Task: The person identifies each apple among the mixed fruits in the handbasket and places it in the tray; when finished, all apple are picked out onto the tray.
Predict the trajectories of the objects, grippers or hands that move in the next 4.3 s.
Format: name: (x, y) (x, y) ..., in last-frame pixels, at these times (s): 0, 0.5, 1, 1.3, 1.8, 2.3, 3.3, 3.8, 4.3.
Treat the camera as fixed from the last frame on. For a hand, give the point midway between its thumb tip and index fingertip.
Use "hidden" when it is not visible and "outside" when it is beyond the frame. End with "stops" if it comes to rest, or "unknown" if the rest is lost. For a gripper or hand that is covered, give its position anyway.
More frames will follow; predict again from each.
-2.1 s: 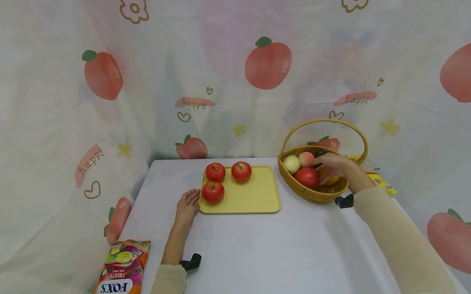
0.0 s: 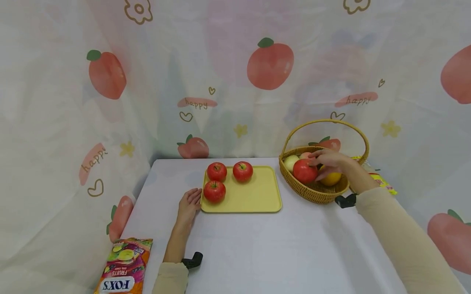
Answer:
red apple: (305, 171) (301, 168) (290, 168) (280, 170) (265, 173) (259, 175) (247, 182) (244, 185) (239, 189)
right hand: (316, 160) (312, 158) (302, 159) (292, 161) (277, 163) (270, 166) (257, 173) (253, 177) (249, 180)

